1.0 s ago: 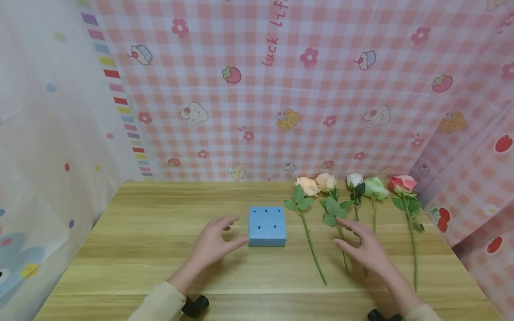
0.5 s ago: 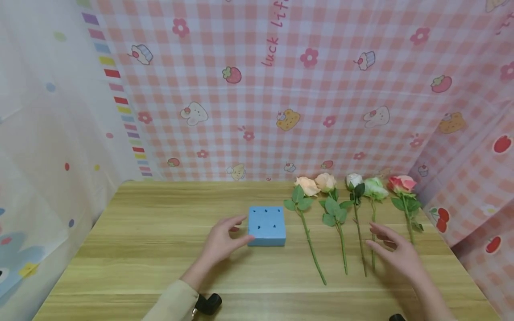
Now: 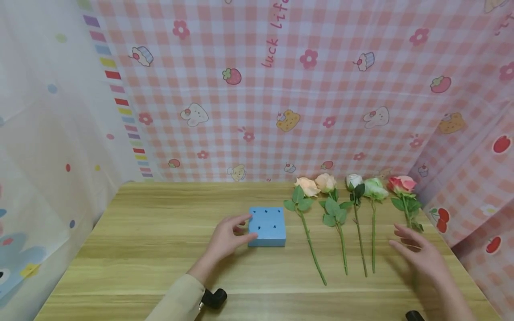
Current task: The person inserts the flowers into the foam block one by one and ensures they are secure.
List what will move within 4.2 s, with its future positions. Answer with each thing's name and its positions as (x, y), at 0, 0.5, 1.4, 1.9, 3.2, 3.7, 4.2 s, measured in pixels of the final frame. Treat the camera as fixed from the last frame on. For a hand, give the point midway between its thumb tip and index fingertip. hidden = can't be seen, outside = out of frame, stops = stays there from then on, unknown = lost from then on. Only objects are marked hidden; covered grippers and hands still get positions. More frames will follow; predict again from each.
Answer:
coral pink rose: (409, 221) (409, 221) (409, 221) (409, 221) (401, 217) (405, 208) (399, 193)
right hand: (385, 230) (398, 233) (405, 237) (405, 240) (396, 241) (399, 233) (384, 226)

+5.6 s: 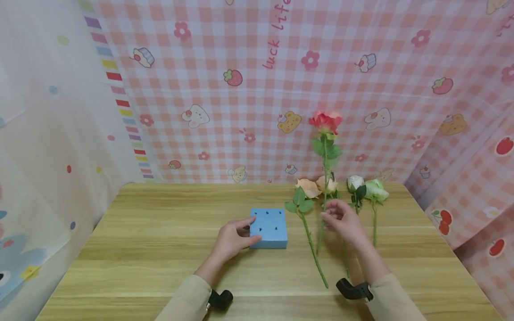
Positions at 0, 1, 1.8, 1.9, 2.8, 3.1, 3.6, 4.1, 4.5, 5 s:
coral pink rose: (326, 169) (296, 158) (274, 148) (271, 147) (259, 147) (256, 151) (249, 157) (246, 160) (248, 162) (249, 165)
right hand: (319, 207) (292, 199) (271, 189) (270, 188) (257, 184) (256, 185) (253, 188) (252, 190) (253, 192) (253, 195)

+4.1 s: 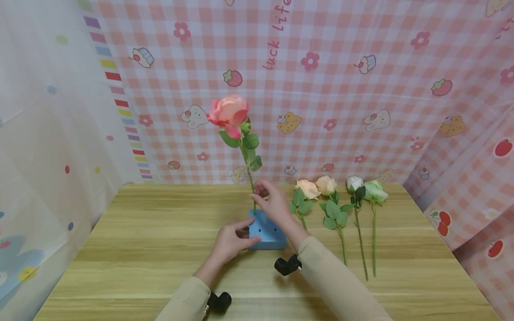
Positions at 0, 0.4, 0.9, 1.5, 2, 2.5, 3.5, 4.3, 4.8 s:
right hand: (251, 191) (252, 193) (252, 195) (252, 197) (253, 198) (261, 202) (299, 220) (312, 232) (309, 238)

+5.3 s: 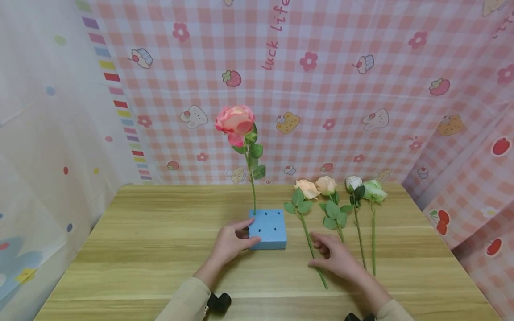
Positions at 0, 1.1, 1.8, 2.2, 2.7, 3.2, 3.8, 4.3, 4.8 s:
peach rose: (304, 226) (306, 226) (305, 223) (304, 211) (302, 193) (297, 183) (291, 172) (286, 159) (281, 155)
right hand: (306, 243) (308, 242) (309, 242) (306, 233) (301, 221) (294, 212) (286, 204) (280, 195) (274, 192)

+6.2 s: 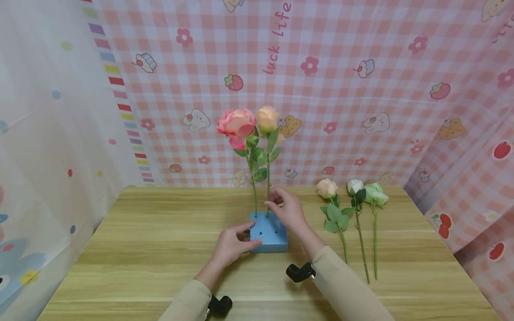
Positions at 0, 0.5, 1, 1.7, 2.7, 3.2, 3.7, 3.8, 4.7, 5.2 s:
right hand: (265, 199) (265, 201) (265, 202) (266, 204) (269, 206) (278, 213) (299, 220) (306, 221) (344, 228) (350, 232)

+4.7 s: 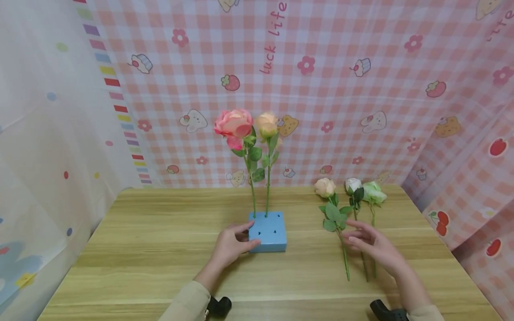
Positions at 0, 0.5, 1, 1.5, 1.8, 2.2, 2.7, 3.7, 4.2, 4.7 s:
pale green rose: (373, 224) (373, 224) (373, 224) (373, 224) (373, 224) (373, 224) (373, 225) (374, 224) (373, 224) (374, 212)
right hand: (342, 226) (348, 231) (362, 228) (370, 231) (368, 233) (365, 233) (367, 237) (369, 237) (367, 236) (362, 229)

